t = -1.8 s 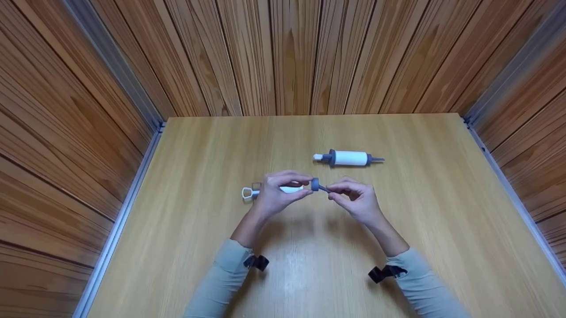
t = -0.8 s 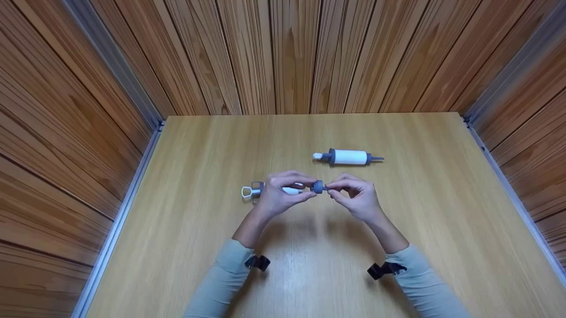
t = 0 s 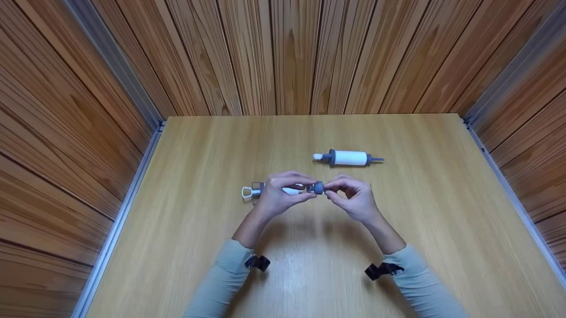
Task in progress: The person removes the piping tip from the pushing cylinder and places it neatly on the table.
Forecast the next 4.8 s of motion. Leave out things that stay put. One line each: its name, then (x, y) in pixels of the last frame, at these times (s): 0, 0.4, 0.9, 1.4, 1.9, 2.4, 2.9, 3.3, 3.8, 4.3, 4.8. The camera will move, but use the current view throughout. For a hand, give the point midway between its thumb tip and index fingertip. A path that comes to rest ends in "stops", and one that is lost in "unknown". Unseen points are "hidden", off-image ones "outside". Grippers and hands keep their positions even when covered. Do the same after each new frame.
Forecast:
gray retaining ring: (318, 187) (317, 185) (322, 183) (323, 183) (324, 183) (326, 181) (328, 181) (336, 179) (350, 177) (369, 172) (385, 174)
narrow gray piping tip: (323, 188) (321, 186) (317, 184) (317, 184) (317, 184) (318, 184) (318, 183) (318, 182) (323, 178) (336, 175) (348, 174)
left hand: (320, 189) (319, 186) (323, 184) (323, 184) (323, 186) (321, 185) (319, 185) (317, 184) (322, 181) (335, 176) (347, 175)
right hand: (330, 192) (333, 188) (331, 184) (329, 183) (333, 184) (334, 184) (335, 183) (343, 181) (357, 179) (376, 174) (391, 177)

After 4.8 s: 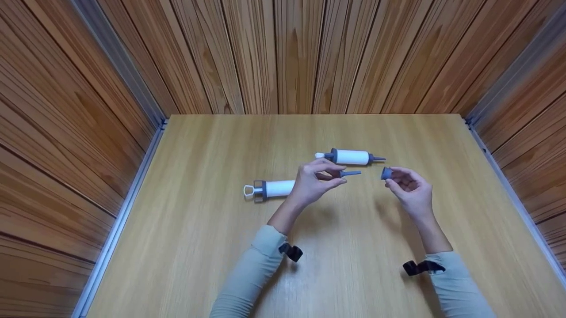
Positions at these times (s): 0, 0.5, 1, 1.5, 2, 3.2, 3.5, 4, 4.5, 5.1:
gray retaining ring: (386, 173) (395, 173) (399, 173) (397, 178) (396, 182) stops
narrow gray piping tip: (350, 173) (357, 172) (356, 173) (356, 178) (351, 183) (346, 186) stops
left hand: (349, 174) (357, 173) (357, 175) (356, 179) (352, 183) (347, 185) (347, 186) (348, 184) (354, 173) (348, 160)
right hand: (393, 176) (401, 176) (405, 176) (405, 180) (404, 183) (400, 186) (401, 185) stops

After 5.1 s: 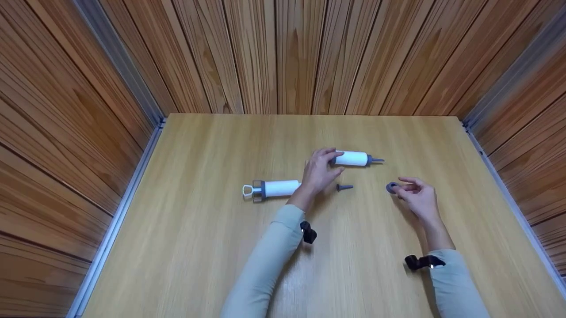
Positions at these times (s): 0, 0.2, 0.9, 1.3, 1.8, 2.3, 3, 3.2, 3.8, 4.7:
white piping cylinder with gray nozzle: (350, 158) (350, 158) (350, 159) (351, 159) (341, 160) (332, 160) (325, 165) stops
left hand: (347, 161) (347, 160) (349, 162) (348, 163) (341, 162) (332, 162) (324, 163) stops
right hand: (402, 184) (403, 184) (407, 179) (406, 176) (402, 170) (392, 165) (386, 165) stops

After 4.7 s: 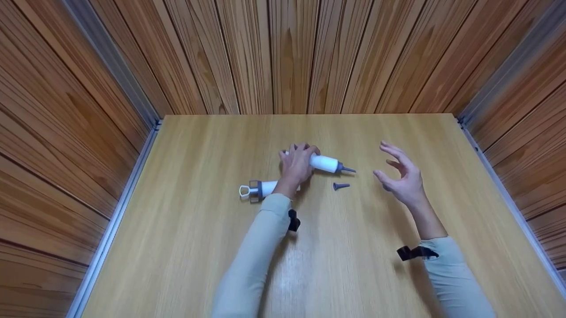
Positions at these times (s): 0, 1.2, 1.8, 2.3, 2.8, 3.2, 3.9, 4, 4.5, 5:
white piping cylinder with gray nozzle: (321, 163) (305, 154) (296, 156) (296, 159) (298, 164) (303, 168) (308, 172) (309, 172) (308, 175) (307, 180)
left hand: (321, 160) (304, 151) (295, 155) (294, 158) (296, 165) (301, 170) (307, 173) (308, 174) (307, 177) (310, 182)
right hand: (383, 161) (367, 166) (355, 172) (347, 173) (342, 174) (336, 175) (336, 177) (337, 177) (339, 179) (337, 182)

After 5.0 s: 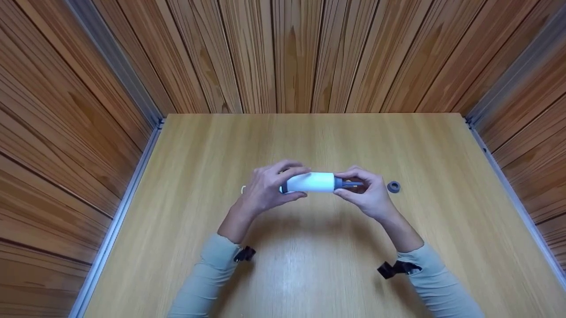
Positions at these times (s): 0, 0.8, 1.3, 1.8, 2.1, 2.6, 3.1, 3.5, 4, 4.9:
left hand: (313, 184) (309, 187) (310, 190) (311, 193) stops

